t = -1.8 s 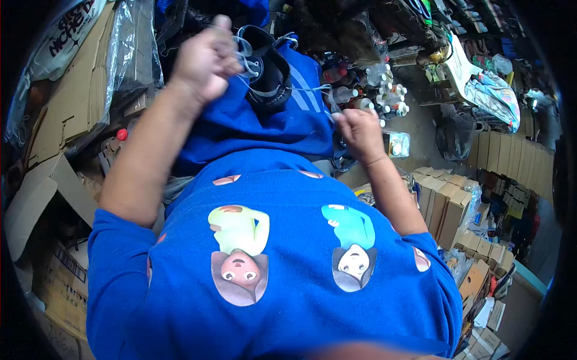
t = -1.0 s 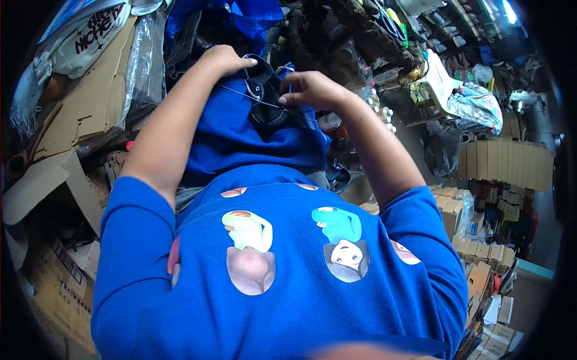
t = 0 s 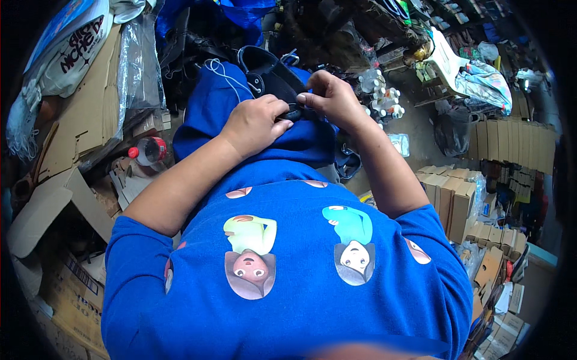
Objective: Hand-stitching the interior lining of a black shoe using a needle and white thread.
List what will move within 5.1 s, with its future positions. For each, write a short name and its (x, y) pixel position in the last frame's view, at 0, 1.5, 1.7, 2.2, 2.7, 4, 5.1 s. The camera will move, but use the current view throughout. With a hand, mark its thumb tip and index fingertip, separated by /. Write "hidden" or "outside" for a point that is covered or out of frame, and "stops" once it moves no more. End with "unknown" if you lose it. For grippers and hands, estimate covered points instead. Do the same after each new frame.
black leather shoe: (272, 79) (279, 94) (278, 94) (276, 95) (276, 84) stops
white thread with needles: (230, 81) (295, 104) (296, 105) (295, 106) (294, 108) (283, 102) (287, 107)
left hand: (289, 127)/(285, 113) (279, 103)/(288, 94) (281, 102)/(289, 95) (284, 101)/(291, 94) (266, 113)/(266, 104) (211, 61)/(212, 70) (256, 104)/(263, 99)
right hand: (300, 92)/(310, 97) (318, 106)/(311, 101) (316, 108)/(309, 100) (311, 105)/(305, 102) (307, 118)/(306, 111) (343, 97)/(333, 106) (316, 121)/(297, 109)

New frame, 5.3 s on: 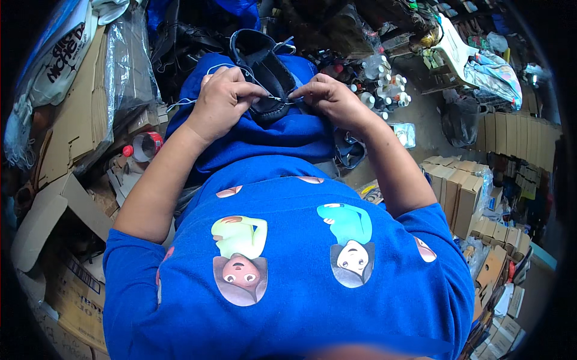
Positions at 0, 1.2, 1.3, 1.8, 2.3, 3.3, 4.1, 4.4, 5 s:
black leather shoe: (265, 76) (265, 72) (265, 71) (265, 67) (262, 68) (258, 71) (259, 74) (259, 74) (261, 92)
white thread with needles: (281, 100) (282, 101) (282, 101) (279, 99) (286, 95) (276, 96) (266, 94) (266, 92) (286, 91)
left hand: (251, 99)/(263, 93) (264, 106)/(266, 100) (266, 108)/(266, 103) (271, 104)/(268, 98) (260, 96)/(258, 93) (242, 105)/(248, 104) (145, 112)/(143, 103) (104, 104)/(102, 96) (273, 90)/(275, 82)
right hand: (314, 105)/(292, 97) (301, 107)/(289, 97) (300, 109)/(289, 98) (288, 100)/(287, 96) (303, 103)/(305, 101) (294, 101)/(293, 97) (350, 110)/(348, 106) (402, 134)/(402, 131) (300, 88)/(294, 82)

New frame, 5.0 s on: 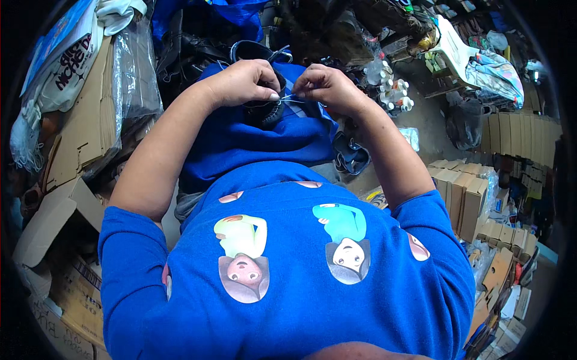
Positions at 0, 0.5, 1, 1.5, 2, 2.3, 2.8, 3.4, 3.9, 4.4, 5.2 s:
black leather shoe: (263, 101) (267, 83) (266, 81) (264, 83) (264, 81) (261, 83) (261, 83) (261, 83) (255, 84) (258, 81) (260, 81)
white thread with needles: (287, 99) (283, 104) (281, 106) (275, 104) (278, 104) (279, 99) (265, 98) (273, 99) (257, 97) stops
left hand: (274, 99)/(276, 91) (273, 103)/(281, 102) (266, 108)/(284, 104) (272, 104)/(280, 98) (255, 122)/(255, 108) (211, 46)/(231, 56) (207, 42)/(203, 67) (183, 64)/(191, 73) (247, 126)/(252, 110) (250, 123)/(254, 113) (252, 123)/(255, 113)
right hand: (301, 96)/(295, 90) (298, 111)/(291, 103) (303, 108)/(290, 107) (293, 107)/(286, 105) (340, 80)/(334, 89) (366, 88)/(356, 85) (353, 133)/(365, 143) (377, 120)/(361, 120) (499, 291)/outside (504, 321)/outside (476, 333)/outside

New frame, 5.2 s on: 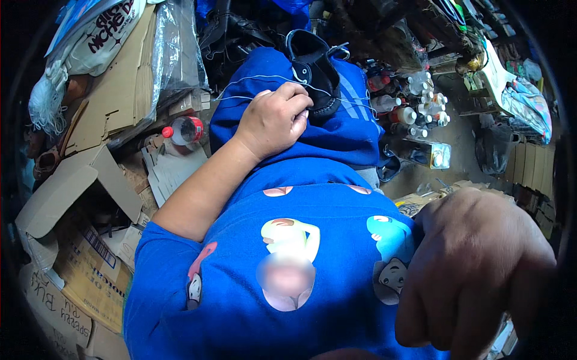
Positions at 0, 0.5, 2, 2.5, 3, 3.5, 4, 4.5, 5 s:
black leather shoe: (316, 74) (315, 74) (331, 68) (319, 71) (321, 73) (323, 92) stops
white thread with needles: (317, 90) (317, 90) (329, 90) (331, 98) (343, 105) (348, 106) (344, 104) stops
left hand: (303, 115)/(308, 105) (303, 116)/(308, 105) (324, 83)/(318, 65) (328, 119)/(322, 106) (334, 124)/(322, 112) (333, 88)/(336, 82) (335, 93)/(341, 90) (335, 91)/(342, 90) (332, 95)/(346, 94)

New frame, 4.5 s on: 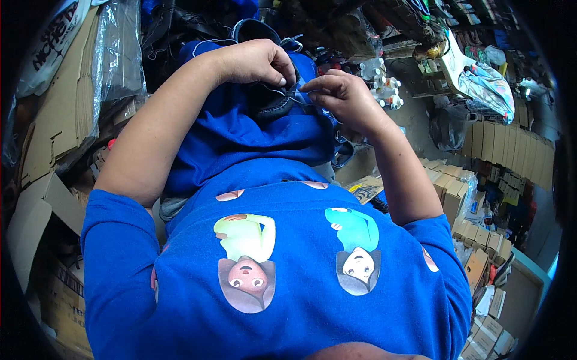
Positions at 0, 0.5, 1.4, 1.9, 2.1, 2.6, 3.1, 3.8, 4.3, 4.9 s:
black leather shoe: (272, 85) (273, 86) (269, 85) (272, 85) (272, 85) (272, 77) (266, 67) (267, 69) (270, 65) (269, 62)
white thread with needles: (292, 98) (294, 98) (291, 97) (293, 99) (292, 98) (280, 91) (272, 88) (277, 92) stops
left hand: (283, 85)/(291, 83) (280, 90)/(295, 87) (275, 90)/(289, 85) (279, 91)/(290, 87) (279, 92)/(291, 88) (268, 68)/(285, 65) (239, 89)/(249, 83) (249, 91)/(260, 86) (259, 91)/(269, 86) (269, 95)/(268, 86)
right hand: (314, 100)/(306, 90) (314, 98)/(305, 91) (313, 93)/(302, 86) (317, 99)/(308, 91) (313, 96)/(303, 90) (300, 97)/(298, 90) (309, 107)/(293, 95) (307, 94)/(292, 90) (305, 99)/(291, 90) (289, 93)/(284, 85)

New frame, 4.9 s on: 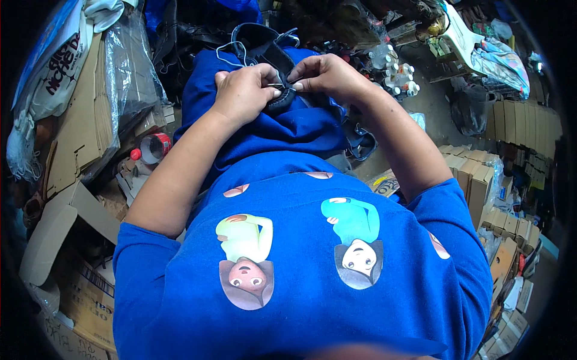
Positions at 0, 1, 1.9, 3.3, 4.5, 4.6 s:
black leather shoe: (270, 61) (270, 57) (253, 35) (267, 66) stops
white thread with needles: (285, 88) (299, 84) (272, 62) (291, 85) (282, 92) (275, 92)
left hand: (275, 93)/(273, 84) (273, 87)/(272, 84) (245, 64)/(262, 79) (283, 83)/(282, 79) (269, 94)/(286, 87) (269, 92)/(283, 83)
right hand: (295, 89)/(289, 81) (327, 49)/(330, 46) (311, 17)/(301, 35) (306, 83)/(301, 79) (308, 88)/(294, 87) (305, 90)/(293, 89)

